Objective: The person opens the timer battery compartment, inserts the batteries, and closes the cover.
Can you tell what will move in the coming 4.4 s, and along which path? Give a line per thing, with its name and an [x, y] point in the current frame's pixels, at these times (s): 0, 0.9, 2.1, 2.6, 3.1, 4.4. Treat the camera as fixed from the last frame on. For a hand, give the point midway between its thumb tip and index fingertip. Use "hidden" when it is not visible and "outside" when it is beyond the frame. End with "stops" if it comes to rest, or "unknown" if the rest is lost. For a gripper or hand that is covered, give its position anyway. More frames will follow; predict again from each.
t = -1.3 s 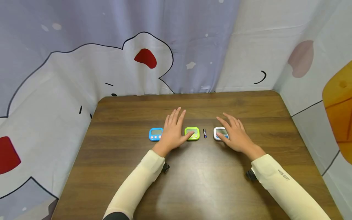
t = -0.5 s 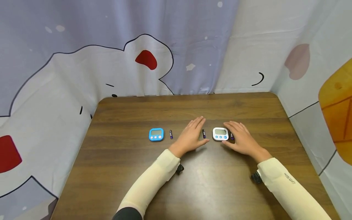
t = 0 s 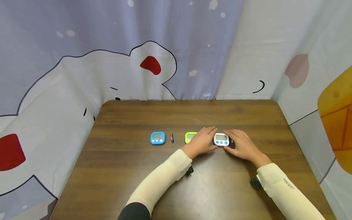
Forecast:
white digital timer: [221, 139] [222, 140] [216, 136] [211, 137] [208, 132] [204, 133]
left hand: [215, 137] [215, 138] [210, 135] [206, 136] [203, 134] [200, 135]
right hand: [221, 139] [221, 139] [217, 135] [213, 136] [209, 131] [205, 130]

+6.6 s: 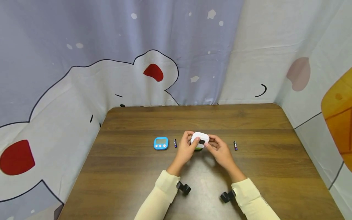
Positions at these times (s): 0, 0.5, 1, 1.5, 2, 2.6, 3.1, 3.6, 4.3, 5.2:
white digital timer: [200, 140] [204, 147] [202, 148] [200, 144] [198, 138] stops
white battery cover: hidden [208, 151] [208, 148] [205, 144] [204, 139] [208, 138] [206, 138] [207, 140] [211, 142] [217, 155]
left hand: [195, 136] [199, 142] [197, 144] [194, 141] [193, 136] stops
right hand: [203, 140] [206, 139] [203, 142] [201, 141] [200, 136] [203, 136] [205, 137] [205, 138] [211, 140] [215, 151]

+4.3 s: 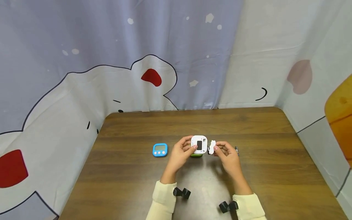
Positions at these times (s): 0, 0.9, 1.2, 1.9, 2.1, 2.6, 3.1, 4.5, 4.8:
white battery cover: [212, 147] [218, 161] [218, 162] stops
right hand: [212, 145] [216, 157] [217, 157] [220, 154] [223, 148] [232, 148] [235, 150] [232, 153] [232, 154]

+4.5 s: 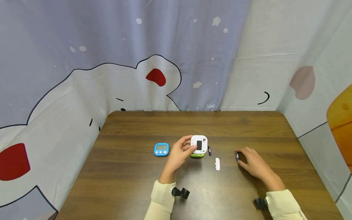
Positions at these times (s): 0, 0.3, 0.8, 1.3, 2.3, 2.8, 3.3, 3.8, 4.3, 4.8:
white digital timer: [199, 144] [199, 144] [201, 146] [203, 147] stops
small black and purple battery: [237, 156] [236, 158] [230, 155] [217, 154] [209, 149] stops
left hand: [193, 141] [194, 141] [195, 143] [198, 144] stops
right hand: [234, 155] [233, 156] [227, 154] [215, 153] [207, 151] stops

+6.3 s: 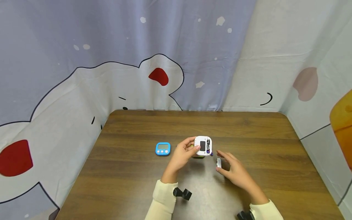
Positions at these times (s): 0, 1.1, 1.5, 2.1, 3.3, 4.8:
white battery cover: [219, 163] [219, 164] [219, 164] [220, 165] [219, 162] [211, 149]
right hand: [214, 158] [216, 162] [216, 163] [217, 165] [217, 157] [211, 144]

